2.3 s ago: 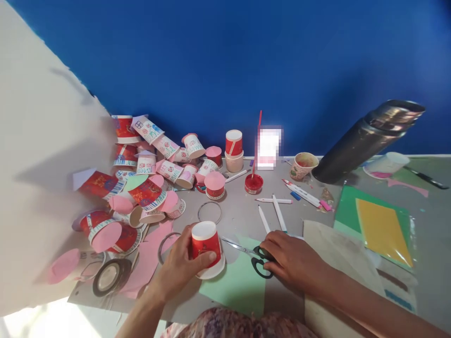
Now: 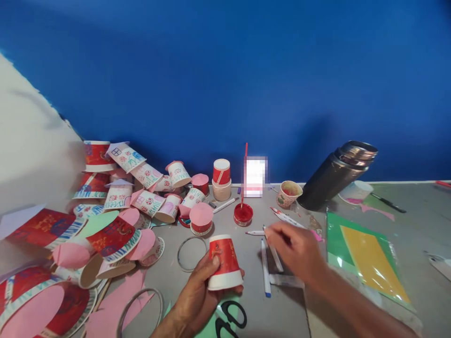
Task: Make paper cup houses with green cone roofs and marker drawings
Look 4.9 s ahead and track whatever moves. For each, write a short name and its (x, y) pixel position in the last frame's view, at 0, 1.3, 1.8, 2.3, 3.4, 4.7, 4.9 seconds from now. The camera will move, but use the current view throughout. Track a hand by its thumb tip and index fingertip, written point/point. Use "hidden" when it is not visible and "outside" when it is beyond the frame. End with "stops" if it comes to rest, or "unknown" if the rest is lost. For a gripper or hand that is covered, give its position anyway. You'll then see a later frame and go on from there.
left hand: (220, 255)/(228, 251) (220, 250)/(231, 246) (220, 252)/(233, 251) (218, 258)/(235, 259) (219, 258)/(234, 257) (219, 249)/(231, 249) (220, 250)/(232, 248)
right hand: (267, 230)/(268, 241) (272, 244)/(273, 237) (273, 245)/(274, 238) unknown

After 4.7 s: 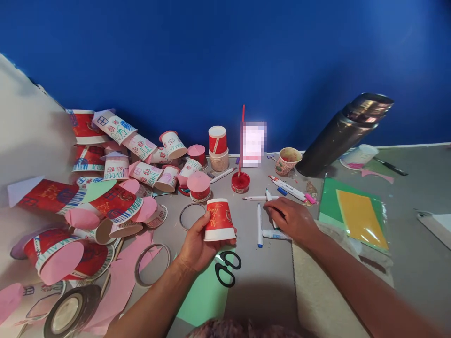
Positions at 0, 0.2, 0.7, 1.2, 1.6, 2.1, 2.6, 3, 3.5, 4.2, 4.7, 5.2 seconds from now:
red paper cup with white rim: (219, 220) (220, 221) (220, 220) (221, 220) (222, 220) (222, 220) (224, 226) (224, 227) (222, 225) (224, 229) (229, 229) (231, 227)
white marker with blue end: (259, 225) (259, 225) (259, 225) (259, 225) (259, 225) (259, 229) (275, 193) (266, 230) (272, 221) (279, 216) (272, 229) (265, 233)
left hand: (213, 212)/(225, 212) (215, 212)/(227, 211) (215, 212)/(228, 211) (216, 212)/(229, 212) (214, 211)/(228, 212) (212, 211)/(229, 212) (213, 215)/(231, 215) (213, 215)/(230, 215) (214, 216)/(228, 214) (215, 218)/(231, 212) (223, 217)/(235, 220) (223, 217)/(235, 219)
right hand: (271, 208)/(264, 208) (271, 207)/(264, 207) (269, 207)/(264, 207) (269, 208)/(264, 207) (269, 208)/(264, 206) (263, 221)/(258, 226) (263, 200)/(260, 202) (254, 229)/(248, 229) (258, 221)/(255, 221) (265, 215)/(261, 215) (257, 229)/(251, 228) (252, 235)/(247, 233)

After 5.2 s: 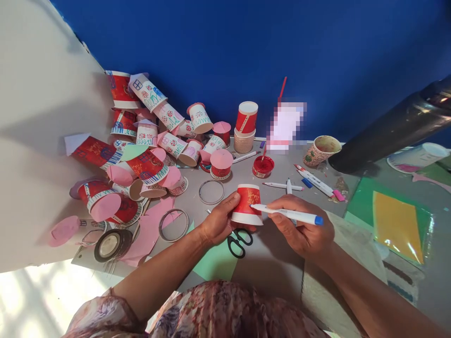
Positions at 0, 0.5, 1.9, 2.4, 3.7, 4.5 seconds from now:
white marker with blue end: (288, 213) (288, 215) (290, 230) (288, 225) (286, 230) (283, 234)
right hand: (272, 213)/(267, 211) (273, 213)/(268, 212) (275, 227)/(267, 229) (273, 221)/(265, 219) (271, 225)/(265, 223) (267, 228)/(261, 224)

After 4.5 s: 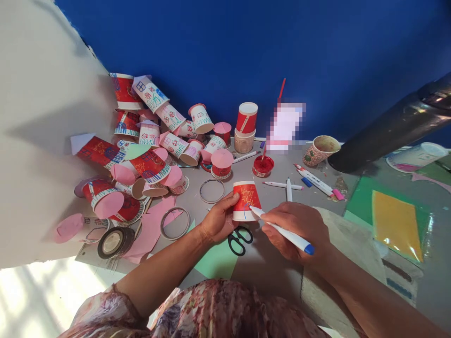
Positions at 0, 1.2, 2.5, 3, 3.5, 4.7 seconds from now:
white marker with blue end: (281, 229) (283, 229) (296, 225) (296, 225) (286, 230) (284, 227)
right hand: (266, 224)/(260, 220) (267, 222)/(263, 219) (279, 217)/(274, 221) (280, 219)/(275, 225) (273, 226)/(265, 227) (270, 221)/(263, 221)

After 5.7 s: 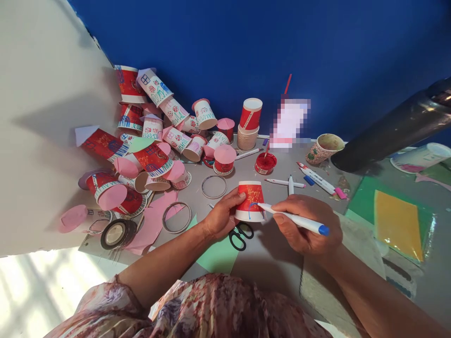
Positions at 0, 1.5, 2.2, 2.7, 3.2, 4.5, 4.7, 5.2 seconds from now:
white marker with blue end: (293, 218) (299, 213) (306, 211) (292, 219) (297, 216) (295, 215) (295, 214) (291, 220)
right hand: (276, 212)/(271, 214) (284, 206)/(279, 212) (287, 203)/(283, 212) (276, 214)/(271, 218) (282, 209)/(277, 218) (280, 210)/(274, 218) (280, 212)/(273, 216) (276, 215)/(271, 221)

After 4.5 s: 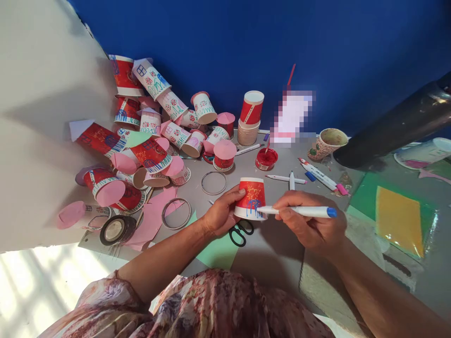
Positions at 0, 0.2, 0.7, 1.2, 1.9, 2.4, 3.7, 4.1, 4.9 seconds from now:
red paper cup with white rim: (251, 199) (251, 199) (251, 199) (251, 200) (250, 198) (238, 204) (234, 192) (232, 192) (240, 189)
white marker with blue end: (297, 211) (296, 210) (292, 217) (290, 216) (292, 213) (277, 198) (255, 198) (257, 195) (302, 189)
left hand: (248, 190)/(253, 189) (249, 190)/(254, 189) (251, 192)/(255, 189) (251, 191)/(254, 190) (248, 191)/(253, 188) (227, 188)/(251, 192) (224, 182)/(249, 186) (223, 178)/(246, 180) (231, 179)/(250, 184)
right hand: (281, 207)/(275, 214) (281, 208)/(273, 213) (277, 211)/(271, 218) (277, 212)/(273, 217) (277, 210)/(273, 219) (264, 197)/(255, 186) (300, 99)/(306, 101) (276, 166)/(275, 155) (295, 187)/(288, 187)

